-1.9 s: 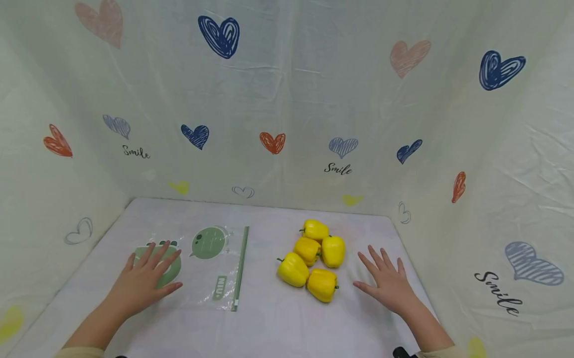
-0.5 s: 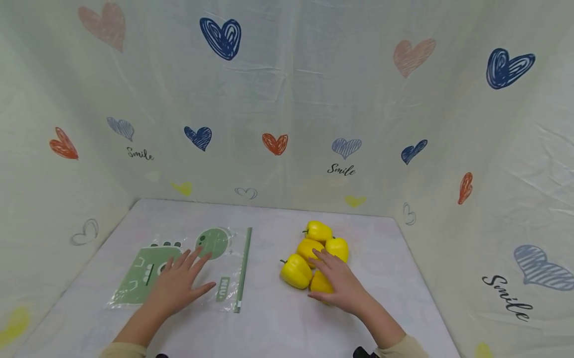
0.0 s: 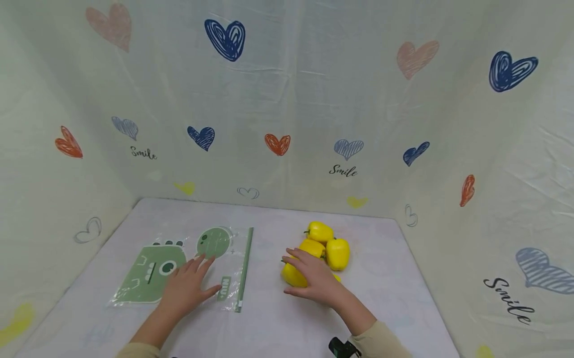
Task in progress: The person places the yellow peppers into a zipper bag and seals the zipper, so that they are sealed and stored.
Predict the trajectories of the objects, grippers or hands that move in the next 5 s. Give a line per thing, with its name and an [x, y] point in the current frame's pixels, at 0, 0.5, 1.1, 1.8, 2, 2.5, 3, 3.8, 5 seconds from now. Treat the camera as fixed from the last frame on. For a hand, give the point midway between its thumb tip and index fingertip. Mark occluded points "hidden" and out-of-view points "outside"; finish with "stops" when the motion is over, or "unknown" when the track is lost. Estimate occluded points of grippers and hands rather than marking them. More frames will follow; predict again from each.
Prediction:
clear zipper bag with green dinosaur print: [186, 265] [186, 265] [186, 265] [186, 265] [186, 269] [186, 269] [186, 270] [187, 268] [201, 255]
left hand: [211, 275] [217, 282] [220, 285] [222, 289] [222, 289] [221, 291] [220, 295] [221, 283] [226, 283]
right hand: [280, 277] [259, 273] [243, 274] [236, 281] [237, 282] [238, 282] [238, 282] [235, 277] [229, 265]

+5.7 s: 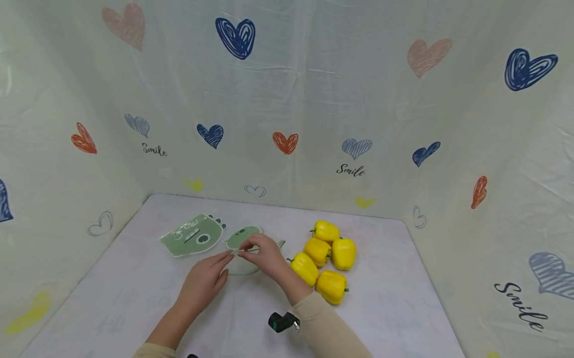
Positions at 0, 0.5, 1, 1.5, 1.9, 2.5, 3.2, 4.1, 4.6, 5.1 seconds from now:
clear zipper bag with green dinosaur print: [218, 244] [217, 244] [217, 243] [216, 242] [217, 242] [217, 241] [219, 242] [221, 243] [227, 244] [231, 244]
yellow bell pepper: [305, 268] [305, 268] [305, 268] [305, 268] [305, 268] [301, 269] [301, 269] [294, 266] [282, 267] [270, 268]
right hand: [234, 254] [255, 253] [278, 257] [301, 264] [301, 265] [298, 266] [296, 269] [290, 267] [278, 267] [269, 266]

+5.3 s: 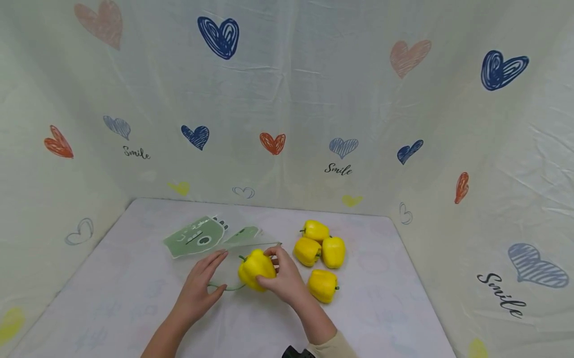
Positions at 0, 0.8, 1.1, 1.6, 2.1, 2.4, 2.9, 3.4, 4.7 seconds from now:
yellow bell pepper: [257, 271] [246, 270] [244, 271] [242, 267] [239, 264] [237, 260] stops
right hand: [256, 267] [244, 264] [241, 264] [237, 259] [233, 255] [232, 251] [234, 248] [231, 248] [241, 266]

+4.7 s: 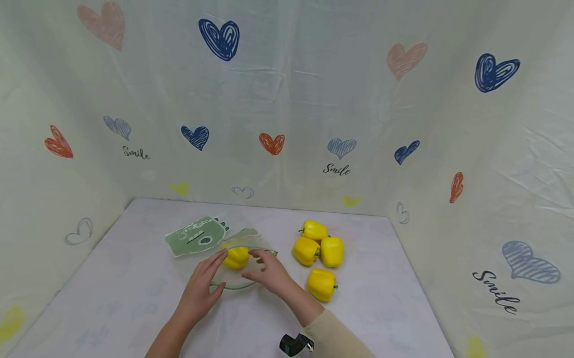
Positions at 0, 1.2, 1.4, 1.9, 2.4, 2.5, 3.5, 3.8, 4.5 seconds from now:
right hand: [241, 265] [292, 271] [302, 271] [318, 276] [325, 284] stops

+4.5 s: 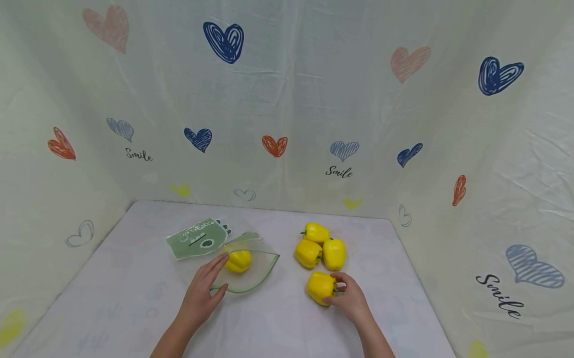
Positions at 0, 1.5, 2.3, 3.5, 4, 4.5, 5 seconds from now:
yellow bell pepper: [321, 287] [278, 278] [256, 276] [246, 272] [244, 268] [242, 265] [241, 261]
right hand: [325, 289] [281, 282] [259, 279] [248, 275] [244, 272] [241, 266] [238, 258]

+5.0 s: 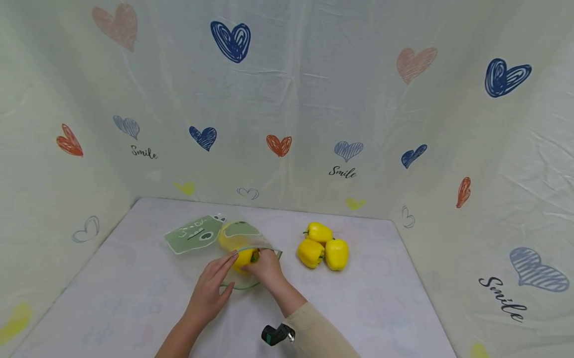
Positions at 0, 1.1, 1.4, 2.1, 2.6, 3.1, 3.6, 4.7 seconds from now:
left hand: [231, 273] [230, 273] [226, 272] [218, 269] [209, 266] [208, 271] stops
right hand: [241, 256] [236, 252] [236, 254] [238, 268] [254, 271] [277, 267] [300, 262] [310, 255]

